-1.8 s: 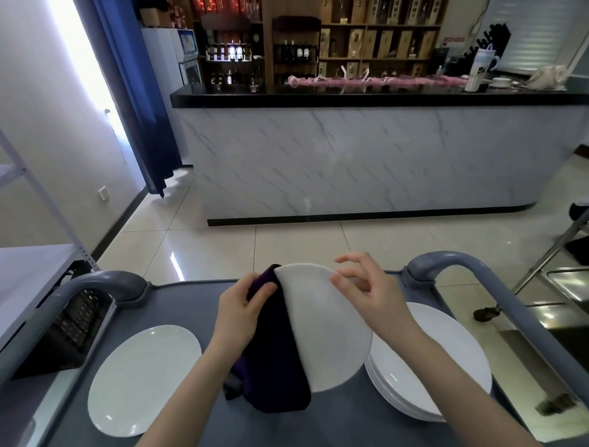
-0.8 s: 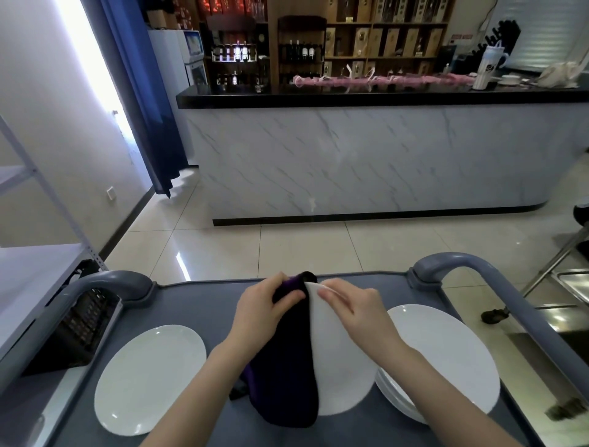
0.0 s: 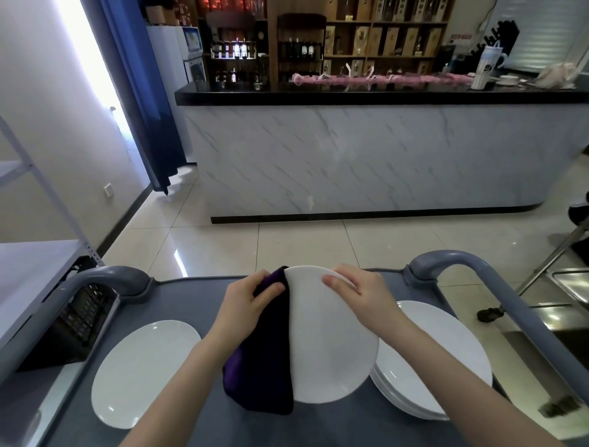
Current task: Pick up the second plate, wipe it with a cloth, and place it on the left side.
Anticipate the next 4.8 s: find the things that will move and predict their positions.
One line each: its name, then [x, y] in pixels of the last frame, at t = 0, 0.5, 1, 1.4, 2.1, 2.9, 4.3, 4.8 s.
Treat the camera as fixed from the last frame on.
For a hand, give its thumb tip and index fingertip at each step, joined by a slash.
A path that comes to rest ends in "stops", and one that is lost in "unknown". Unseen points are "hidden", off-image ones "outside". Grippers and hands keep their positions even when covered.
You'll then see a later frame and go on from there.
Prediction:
white round plate: [317, 335] [307, 306] [305, 315] [309, 334] [313, 323] [309, 337] [306, 327] [301, 304]
purple cloth: [263, 355] [267, 344] [264, 348] [250, 355] [267, 343] [251, 357] [260, 355] [264, 351]
left hand: [279, 284]/[270, 297] [258, 281]/[254, 297] [260, 281]/[255, 298] [269, 282]/[263, 296] [270, 276]/[264, 287] [274, 283]/[270, 291] [257, 287]/[255, 300] [251, 288]/[251, 304]
right hand: [325, 275]/[339, 294] [350, 268]/[364, 298] [345, 276]/[348, 306] [308, 282]/[312, 285] [337, 276]/[352, 301] [307, 287]/[306, 282] [322, 278]/[324, 270] [344, 269]/[346, 297]

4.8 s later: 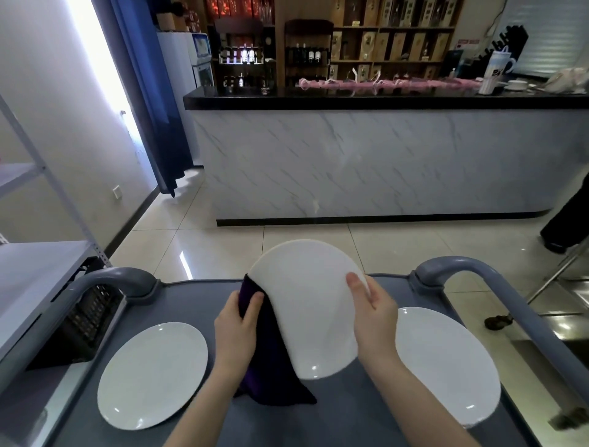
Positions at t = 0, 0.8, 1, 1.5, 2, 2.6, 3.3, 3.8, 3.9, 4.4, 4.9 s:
white round plate: [306, 309] [315, 326] [316, 320] [323, 334] [313, 321] [319, 324] [320, 325] [322, 325] [322, 330] [334, 306] [324, 330]
purple cloth: [269, 355] [271, 355] [273, 363] [272, 359] [280, 355] [276, 366] [279, 355] [281, 341] [283, 344] [285, 360] [285, 355]
left hand: [257, 292]/[257, 308] [270, 284]/[263, 297] [265, 309]/[266, 318] [276, 300]/[278, 292] [276, 314]/[281, 314] [301, 354]/[303, 331] [306, 304]/[305, 271] [328, 319]/[333, 283] [323, 304]/[331, 274] [319, 338]/[317, 301] [324, 304]/[329, 273]
right hand: [350, 274]/[352, 302] [336, 275]/[345, 301] [353, 278]/[360, 303] [338, 289]/[333, 294] [341, 281]/[348, 307] [336, 321]/[328, 310] [338, 317]/[324, 305] [339, 316]/[325, 304] [337, 323]/[323, 308] [358, 301]/[346, 292] [339, 325]/[326, 310]

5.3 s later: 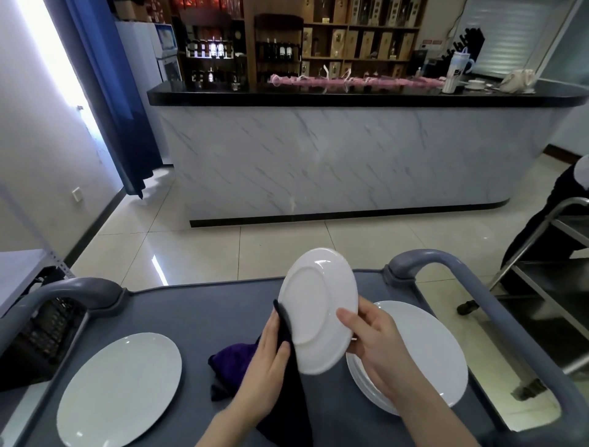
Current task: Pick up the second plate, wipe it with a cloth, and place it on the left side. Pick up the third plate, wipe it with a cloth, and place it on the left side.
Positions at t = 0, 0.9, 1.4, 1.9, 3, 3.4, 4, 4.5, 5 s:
white round plate: [318, 311] [223, 327] [136, 371] [120, 386] stops
purple cloth: [267, 378] [281, 388] stops
white round plate: [410, 356] [410, 356] [410, 356] [410, 356] [410, 356] [410, 356] [385, 353] [377, 357] [353, 328]
left hand: [289, 340]/[279, 304] [180, 348]/[180, 326] [74, 412]/[70, 377] [58, 426]/[67, 410] [100, 380]/[107, 360] [269, 328]/[274, 325] [364, 351]/[351, 328] [353, 361]/[345, 340] [322, 338]/[315, 315]
right hand: [336, 309]/[326, 299] [247, 381]/[218, 365] [191, 351]/[186, 321] [174, 368]/[158, 357] [186, 344]/[183, 332] [320, 317]/[315, 308] [440, 352]/[447, 328] [441, 360]/[441, 337] [407, 327]/[409, 302]

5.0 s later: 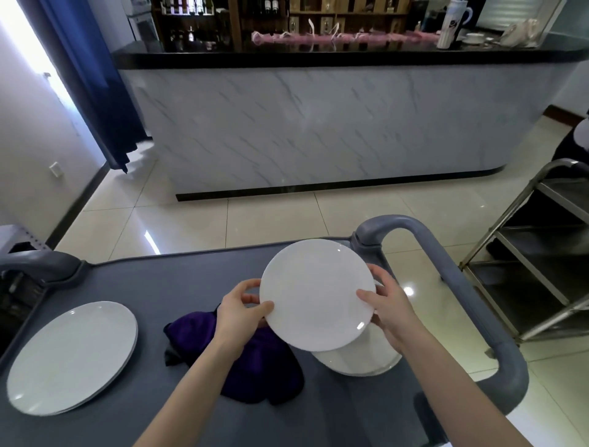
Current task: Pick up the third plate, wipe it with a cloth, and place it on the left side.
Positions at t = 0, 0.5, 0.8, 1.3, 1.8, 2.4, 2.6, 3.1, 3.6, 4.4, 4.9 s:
purple cloth: [241, 358] [241, 358] [236, 364] [191, 333] [183, 308] [203, 299] [204, 295] [192, 302] [197, 286] [209, 338] [205, 338]
white round plate: [318, 295] [286, 299] [284, 307] [277, 313] [247, 298] [241, 285] [238, 282] [247, 280] [228, 307] [255, 288] [267, 288]
left hand: [270, 304]/[264, 282] [203, 307]/[205, 296] [221, 357]/[224, 320] [186, 303]/[175, 308] [207, 322]/[235, 295] [236, 315]/[252, 283] [243, 291]/[251, 256] [214, 316]/[220, 279] [243, 276]/[254, 241] [218, 351]/[204, 295] [187, 328]/[187, 329]
right hand: [356, 291]/[361, 267] [317, 296]/[323, 273] [311, 305]/[316, 281] [299, 309]/[303, 286] [268, 296]/[266, 278] [261, 282]/[254, 269] [259, 281]/[250, 262] [271, 276]/[267, 252] [255, 295]/[247, 268] [280, 285]/[269, 261] [294, 282]/[280, 256]

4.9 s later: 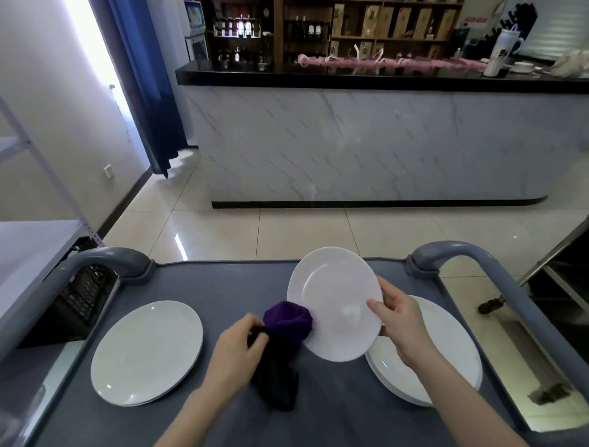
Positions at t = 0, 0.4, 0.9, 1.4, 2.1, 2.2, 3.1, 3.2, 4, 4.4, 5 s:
purple cloth: [282, 348] [269, 326] [300, 312] [299, 319] [290, 321] [290, 327] [290, 331] [288, 332] [288, 343] [295, 331] [295, 329]
white round plate: [335, 304] [333, 305] [339, 301] [343, 314] [343, 312] [345, 317] [341, 328] [341, 328] [343, 337] [325, 299] [331, 320]
left hand: [263, 337]/[265, 337] [278, 260]/[277, 259] [305, 246]/[303, 240] [320, 280]/[309, 254] [325, 275]/[324, 259] [322, 282]/[321, 267] [311, 266]/[305, 270] [311, 264]/[301, 266] [296, 306]/[315, 283] [282, 274]/[284, 275] [298, 275]/[294, 276]
right hand: [371, 302]/[362, 275] [361, 291]/[342, 268] [349, 281]/[328, 262] [347, 284]/[327, 262] [347, 281]/[326, 262] [341, 276]/[325, 265] [337, 279]/[328, 275] [338, 277]/[330, 275] [346, 282]/[338, 282] [366, 264]/[359, 259] [340, 270]/[331, 266]

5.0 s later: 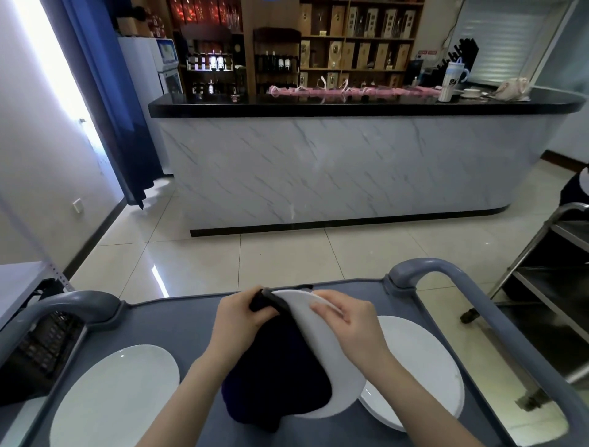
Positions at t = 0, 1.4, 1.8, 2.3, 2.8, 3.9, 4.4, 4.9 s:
purple cloth: [274, 366] [253, 379] [256, 373] [251, 379] [250, 378] [241, 374] [248, 378] [239, 372]
white round plate: [309, 354] [291, 348] [289, 348] [299, 360] [285, 341] [294, 350] [276, 322] [290, 348]
left hand: [274, 308]/[270, 310] [247, 321]/[247, 317] [252, 305]/[248, 305] [256, 324]/[249, 321] [237, 313]/[239, 316] [243, 321]/[244, 315] [233, 321]/[234, 325] [242, 317]/[243, 313]
right hand: [315, 301]/[306, 297] [314, 299]/[306, 298] [315, 297]/[307, 298] [291, 316]/[295, 300] [327, 302]/[317, 311] [294, 304]/[298, 287] [323, 289]/[324, 317] [295, 297]/[306, 316]

